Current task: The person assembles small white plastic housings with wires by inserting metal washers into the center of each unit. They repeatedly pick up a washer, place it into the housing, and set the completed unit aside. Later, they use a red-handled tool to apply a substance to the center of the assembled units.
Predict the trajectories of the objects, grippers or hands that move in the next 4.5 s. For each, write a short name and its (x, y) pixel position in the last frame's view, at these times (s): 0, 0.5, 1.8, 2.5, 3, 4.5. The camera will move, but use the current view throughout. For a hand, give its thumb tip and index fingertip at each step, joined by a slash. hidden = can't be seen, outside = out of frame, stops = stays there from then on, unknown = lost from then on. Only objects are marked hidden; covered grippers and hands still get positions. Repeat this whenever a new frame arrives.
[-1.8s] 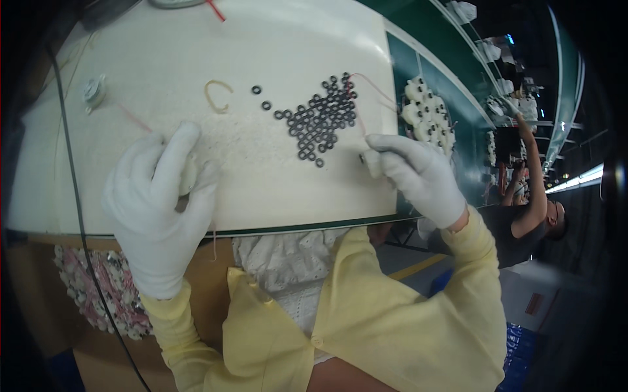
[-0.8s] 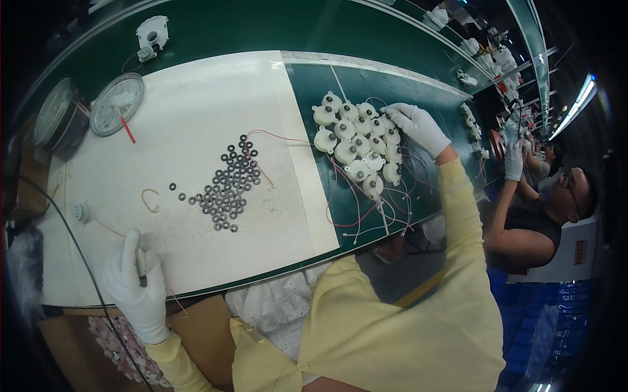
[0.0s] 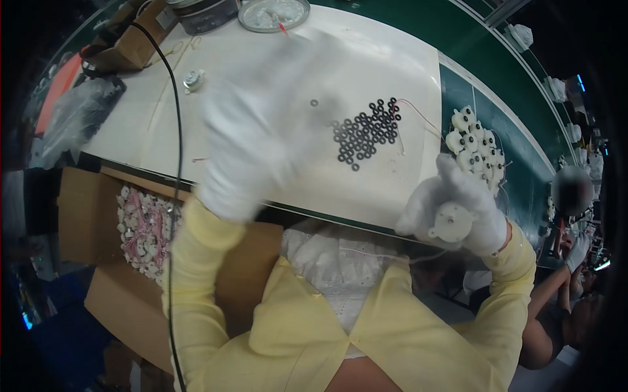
white round plastic housing with wires: (451, 222) (392, 153) (493, 174) (504, 140) hidden hidden
white round plastic housing with wires: (193, 80) hidden hidden (262, 121) (247, 124) (398, 207)
left hand: (306, 87)/(306, 44) (251, 106)/(245, 98) (256, 126)/(257, 108) (246, 126)/(248, 109) (238, 137)/(237, 118) (74, 289)/(77, 285)
right hand: (439, 157)/(403, 217) (395, 165)/(395, 143) (521, 167)/(460, 162) (499, 127)/(492, 128) (503, 129)/(501, 119) (420, 182)/(367, 182)

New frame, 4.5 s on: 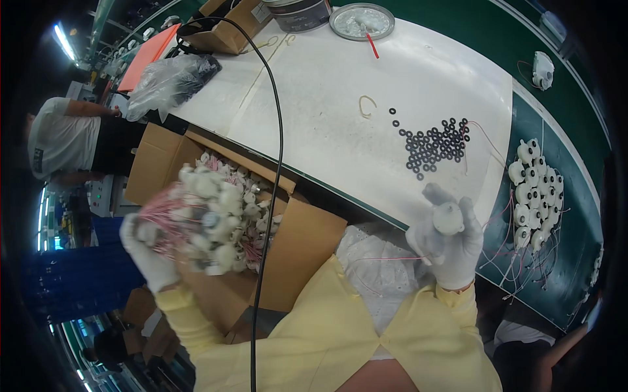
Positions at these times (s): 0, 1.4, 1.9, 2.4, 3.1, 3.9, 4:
white round plastic housing with wires: (447, 219) (448, 178) (446, 189) (481, 211) (488, 198) hidden hidden
bundle of white housings with pink wires: (196, 220) (272, 84) (275, 84) (264, 75) stops
left hand: (136, 219)/(140, 216) (226, 81)/(237, 52) (228, 79)/(227, 58) (175, 107)/(179, 80) (478, 194)/(505, 188) (523, 227)/(554, 209) (527, 240)/(555, 220)
right hand: (473, 201)/(425, 189) (454, 182)/(455, 167) (447, 198)/(452, 181) (496, 201)/(473, 189) (519, 290)/(536, 266) (524, 246)/(531, 241) (527, 250)/(533, 242)

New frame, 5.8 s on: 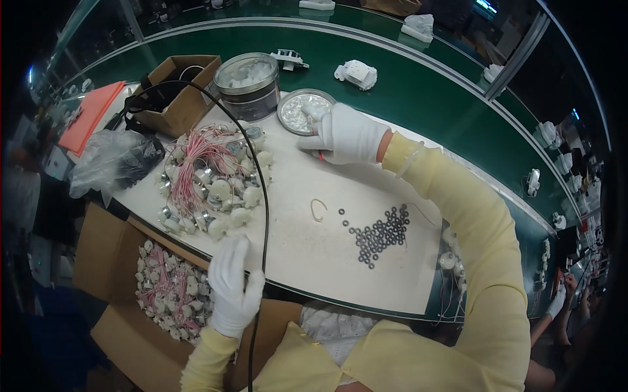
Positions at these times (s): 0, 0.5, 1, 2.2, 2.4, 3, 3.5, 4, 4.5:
red-handled brush: (317, 140) (331, 107) (337, 107) (493, 206) (490, 204) (489, 207) (497, 216) (497, 223) (503, 230)
left hand: (255, 272)/(246, 242) (278, 279)/(278, 258) (276, 278)/(279, 258) (249, 281)/(241, 255) (248, 281)/(240, 255) (244, 279)/(235, 254) (242, 279)/(235, 253) (243, 278)/(236, 252) (245, 275)/(236, 248)
right hand: (322, 147)/(310, 140) (330, 109)/(327, 108) (334, 100)/(332, 109) (507, 199)/(495, 199) (503, 198)/(491, 198) (501, 200)/(490, 199) (511, 209)/(499, 208) (509, 218)/(499, 216) (516, 229)/(505, 225)

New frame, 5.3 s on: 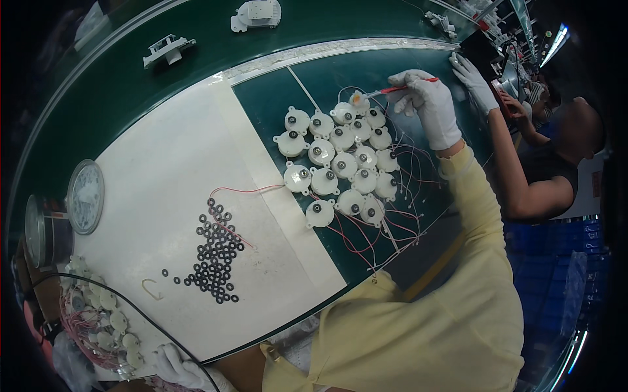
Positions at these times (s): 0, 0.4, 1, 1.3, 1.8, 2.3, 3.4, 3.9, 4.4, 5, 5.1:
red-handled brush: (394, 89) (398, 91) (406, 106) (418, 110) (392, 115) (392, 117) (335, 112) (363, 124) (370, 134) (415, 142) (412, 143)
right hand: (411, 79)/(391, 79) (416, 82)/(396, 82) (424, 98)/(403, 96) (435, 104)/(414, 100) (411, 105)/(389, 106) (411, 108)/(390, 107) (349, 96)/(329, 106) (381, 107)/(359, 111) (386, 120)/(367, 122) (429, 160)/(414, 148) (426, 161)/(411, 150)

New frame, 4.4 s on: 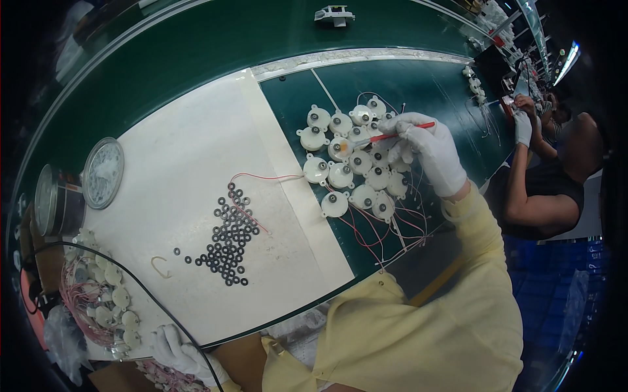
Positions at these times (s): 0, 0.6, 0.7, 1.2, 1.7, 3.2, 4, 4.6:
red-handled brush: (385, 136) (426, 147) (423, 148) (432, 150) (394, 168) (399, 164) (399, 160) (390, 167)
right hand: (401, 124)/(382, 125) (439, 165)/(425, 152) (436, 165)/(422, 154) (446, 171)/(432, 158) (416, 182)/(395, 173) (415, 171)/(397, 160) (414, 162)/(396, 152) (404, 168)/(384, 159)

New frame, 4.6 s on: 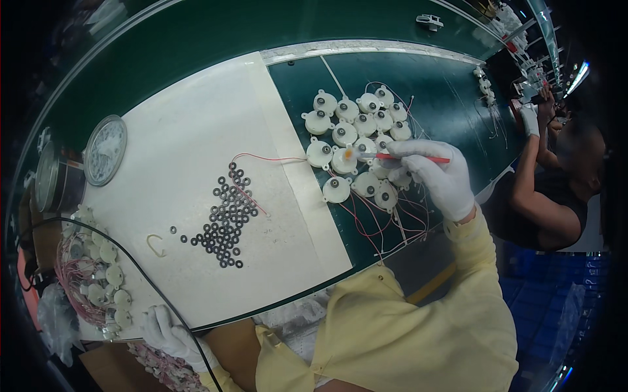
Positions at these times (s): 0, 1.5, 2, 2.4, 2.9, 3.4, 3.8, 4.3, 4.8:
red-handled brush: (394, 157) (378, 131) (372, 138) (378, 137) (383, 135) (374, 134) (380, 142) (422, 138) (421, 143)
right hand: (409, 159)/(389, 148) (387, 115)/(367, 116) (388, 134)/(363, 130) (395, 132)/(372, 126) (402, 129)/(379, 124) (393, 125)/(369, 123) (397, 136)/(375, 131) (439, 132)/(418, 125) (438, 137)/(418, 132)

